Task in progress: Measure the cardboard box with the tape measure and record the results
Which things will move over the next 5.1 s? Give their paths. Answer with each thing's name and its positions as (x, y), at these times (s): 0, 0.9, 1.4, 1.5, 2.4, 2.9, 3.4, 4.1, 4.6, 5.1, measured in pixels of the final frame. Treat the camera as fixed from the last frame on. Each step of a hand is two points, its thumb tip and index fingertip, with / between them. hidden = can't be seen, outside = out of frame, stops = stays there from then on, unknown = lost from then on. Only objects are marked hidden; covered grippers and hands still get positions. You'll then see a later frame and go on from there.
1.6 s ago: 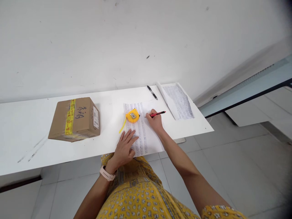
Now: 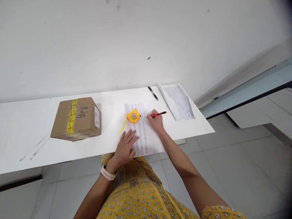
cardboard box with yellow tape: (77, 119) (77, 119) (77, 119) (77, 119) (77, 119) (77, 119) (77, 119) (77, 119) (77, 119) (80, 127)
yellow tape measure: (134, 116) (138, 121) (91, 185) outside (64, 186) outside (41, 126) (40, 129) (22, 161) outside
red and black pen: (157, 114) (145, 124) stops
left hand: (130, 150)/(139, 138) (142, 128)/(138, 112) (91, 202)/(82, 162) outside/(74, 181) (48, 190)/(69, 170) outside/(2, 134) (26, 124)/(39, 119) (27, 128)/(40, 119) (10, 175)/(32, 141) outside/(35, 197)
right hand: (149, 115)/(154, 118) (153, 119)/(152, 111) (86, 144)/(94, 143) (63, 121)/(78, 122) (68, 105)/(78, 110) (77, 133)/(90, 134) (80, 132)/(89, 133) (77, 136)/(88, 135) (83, 134)/(91, 137) (72, 151)/(66, 131)

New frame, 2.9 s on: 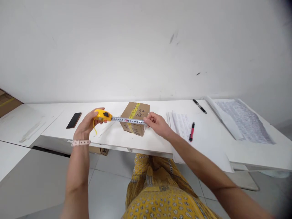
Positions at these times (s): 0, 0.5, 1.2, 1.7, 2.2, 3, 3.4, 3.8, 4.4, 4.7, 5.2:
cardboard box with yellow tape: (135, 119) (135, 119) (135, 119) (135, 119) (134, 118) (136, 111) stops
yellow tape measure: (104, 116) (115, 112) (114, 114) (111, 126) (112, 162) (132, 128) (134, 127) (133, 126) (132, 130) (132, 131) (132, 159)
left hand: (100, 113)/(106, 110) (112, 108)/(115, 107) (112, 110)/(115, 108) (111, 129)/(117, 117) (107, 167)/(113, 149) (132, 128)/(135, 120) (132, 126)/(136, 120) (133, 125)/(135, 118) (132, 129)/(134, 123) (131, 132)/(133, 125) (132, 163)/(133, 147)
right hand: (144, 116)/(149, 120) (139, 119)/(143, 123) (139, 120)/(143, 124) (144, 119)/(148, 123) (134, 130)/(131, 117) (140, 104)/(135, 99) (141, 103)/(134, 96) (140, 101)/(134, 96) (140, 102)/(134, 97) (139, 103)/(133, 96) (152, 121)/(148, 109)

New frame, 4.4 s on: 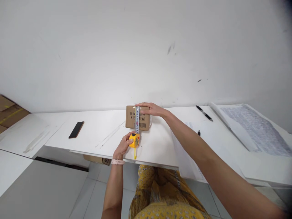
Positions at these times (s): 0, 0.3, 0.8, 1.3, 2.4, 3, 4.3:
yellow tape measure: (134, 141) (134, 142) (134, 175) (177, 160) (187, 123) stops
red and black pen: (199, 133) (199, 133) (199, 133) (199, 133) (200, 140) (220, 129) (217, 132)
left hand: (134, 141)/(136, 133) (132, 144)/(135, 136) (134, 180)/(135, 160) (180, 169)/(181, 139) (188, 135)/(191, 124) (192, 155)/(198, 154) (208, 155)/(202, 141)
right hand: (141, 112)/(135, 107) (140, 113)/(135, 106) (154, 134)/(150, 121) (199, 154)/(192, 146) (209, 135)/(204, 137) (207, 127)/(205, 127) (204, 131)/(208, 136)

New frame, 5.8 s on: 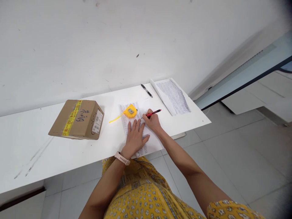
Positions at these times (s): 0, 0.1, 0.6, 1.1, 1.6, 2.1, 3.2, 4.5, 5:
yellow tape measure: (130, 111) (130, 111) (130, 111) (130, 111) (130, 111) (130, 111) (131, 109) (43, 172) (48, 169)
red and black pen: (151, 114) (151, 113) (152, 113) (152, 113) (153, 113) (152, 113) (142, 120) stops
right hand: (144, 115)/(147, 118) (144, 115)/(147, 118) (144, 115)/(147, 117) (144, 115)/(148, 117) (145, 115)/(148, 117) (145, 115)/(148, 117) (154, 117)/(148, 114) (68, 100)/(78, 106) (76, 104)/(83, 109)

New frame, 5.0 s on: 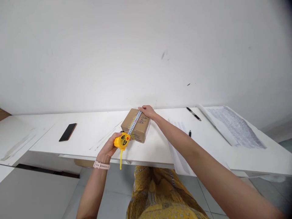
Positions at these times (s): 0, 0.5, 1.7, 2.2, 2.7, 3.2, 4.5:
cardboard box with yellow tape: (136, 125) (136, 125) (136, 125) (136, 125) (136, 125) (136, 125) (148, 133)
yellow tape measure: (122, 141) (119, 140) (123, 163) (120, 151) (125, 150) (126, 152) (142, 164)
left hand: (122, 133)/(129, 134) (117, 133)/(123, 133) (125, 162)/(136, 153) (121, 150)/(133, 148) (125, 149)/(137, 147) (128, 151)/(139, 148) (141, 164)/(145, 149)
right hand: (139, 108)/(141, 113) (143, 105)/(143, 108) (183, 127)/(174, 121) (171, 133)/(167, 135) (169, 134)/(167, 137) (168, 134)/(167, 136) (160, 119)/(154, 110)

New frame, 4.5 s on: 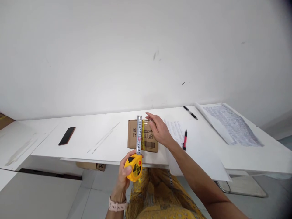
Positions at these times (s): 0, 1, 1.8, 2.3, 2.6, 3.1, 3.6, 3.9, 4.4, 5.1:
cardboard box with yellow tape: (143, 135) (144, 135) (133, 124) stops
yellow tape measure: (134, 167) (139, 165) (141, 189) (156, 158) (163, 131) (159, 130) (156, 129) stops
red and black pen: (185, 140) (185, 140) (185, 140) (185, 140) (187, 140) (216, 126) (202, 129) (203, 130) (203, 129) (199, 129)
left hand: (131, 168)/(137, 152) (139, 167)/(142, 152) (143, 202)/(145, 174) (161, 168)/(151, 139) (164, 134)/(165, 122) (167, 129)/(167, 123) (193, 162)/(191, 148) (184, 145)/(186, 144) (187, 146)/(187, 138) unknown
right hand: (151, 122)/(145, 113) (151, 122)/(141, 119) (161, 134)/(153, 132) (185, 142)/(181, 139) (183, 132)/(185, 129) (207, 129)/(205, 122) (194, 124)/(186, 125) (186, 128)/(185, 130) (189, 130)/(191, 133) (188, 131)/(192, 135)

